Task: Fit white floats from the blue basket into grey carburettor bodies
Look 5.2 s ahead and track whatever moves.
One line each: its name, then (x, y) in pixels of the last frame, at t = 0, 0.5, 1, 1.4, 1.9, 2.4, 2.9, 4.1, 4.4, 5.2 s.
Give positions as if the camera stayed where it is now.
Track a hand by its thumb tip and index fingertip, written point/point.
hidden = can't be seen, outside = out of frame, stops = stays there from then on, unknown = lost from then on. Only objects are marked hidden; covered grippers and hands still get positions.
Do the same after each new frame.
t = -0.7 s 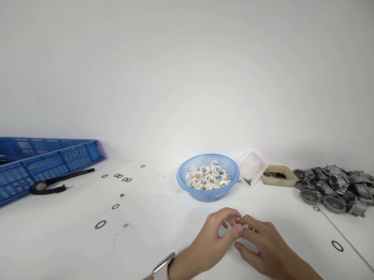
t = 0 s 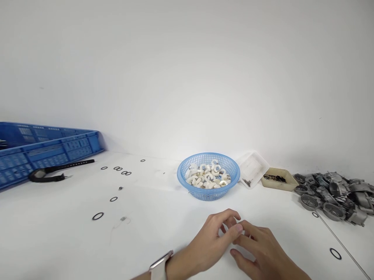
left hand: (243, 224)/(244, 225) (243, 223)/(244, 226) (243, 222)/(244, 225) (237, 210)/(242, 219) (235, 209)/(242, 221) (234, 210)/(242, 222) (233, 207)/(242, 220) (235, 209)/(242, 223) stops
right hand: (238, 247)/(231, 246) (237, 248)/(232, 249) (238, 248)/(234, 249) (233, 258)/(233, 261) (233, 259)/(231, 261) (234, 261)/(232, 263) (235, 255)/(230, 257) (233, 261)/(231, 261) (234, 262)/(233, 263) (234, 258)/(231, 261)

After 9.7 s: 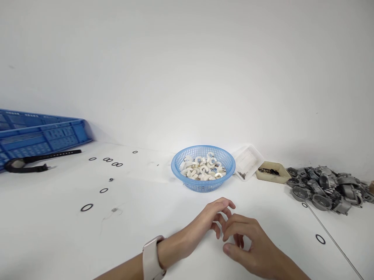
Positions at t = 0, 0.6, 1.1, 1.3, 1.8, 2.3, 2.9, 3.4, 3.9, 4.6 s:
right hand: (227, 250)/(224, 250) (227, 250)/(224, 249) (227, 250)/(224, 250) (226, 250)/(224, 249) (226, 249)/(223, 249) (227, 249)/(224, 249) (227, 248)/(225, 248) (227, 248)/(225, 249) (227, 249)/(225, 249) (236, 242)/(227, 231)

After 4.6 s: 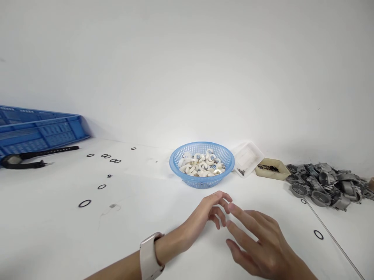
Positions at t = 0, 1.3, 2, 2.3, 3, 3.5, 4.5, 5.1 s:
left hand: (222, 189)/(232, 203) (225, 214)/(230, 209) (229, 218)/(234, 213) (225, 211)/(230, 210) (228, 212)/(233, 212) (224, 215)/(232, 211) (220, 276)/(233, 225) outside/(238, 222)
right hand: (233, 238)/(225, 228) (223, 262)/(223, 250) (224, 264)/(223, 254) (223, 266)/(222, 254) (223, 265)/(223, 255) (224, 263)/(223, 252) (223, 266)/(228, 264) (223, 268)/(228, 264)

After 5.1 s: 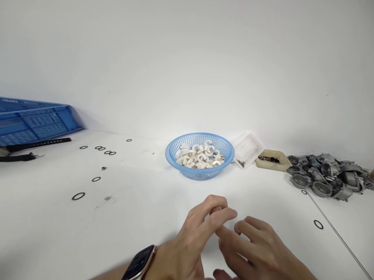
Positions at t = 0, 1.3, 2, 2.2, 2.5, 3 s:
left hand: outside/(237, 218) outside/(243, 215) outside/(243, 210) outside/(243, 209) outside/(244, 216) outside/(221, 211)
right hand: (221, 262)/(226, 257) (218, 254)/(218, 249) (221, 246)/(220, 244) (220, 249)/(222, 248) (230, 227)/(227, 214) (228, 248)/(227, 238)

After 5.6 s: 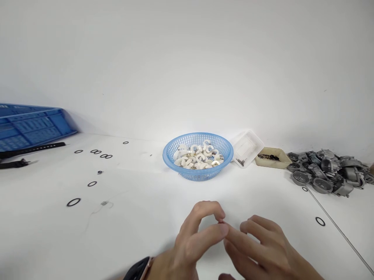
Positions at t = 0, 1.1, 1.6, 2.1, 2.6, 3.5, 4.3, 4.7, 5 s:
left hand: outside/(222, 228) outside/(241, 229) outside/(233, 230) outside/(234, 231) outside/(233, 221) outside/(238, 242) outside/(243, 255) outside/(248, 249) outside/(243, 257)
right hand: (226, 268)/(227, 251) (222, 259)/(221, 259) (214, 271)/(223, 260) (215, 269)/(223, 262) (223, 262)/(227, 256) (255, 225)/(252, 197) (252, 234)/(249, 205) (250, 239)/(247, 213) (250, 239)/(247, 213)

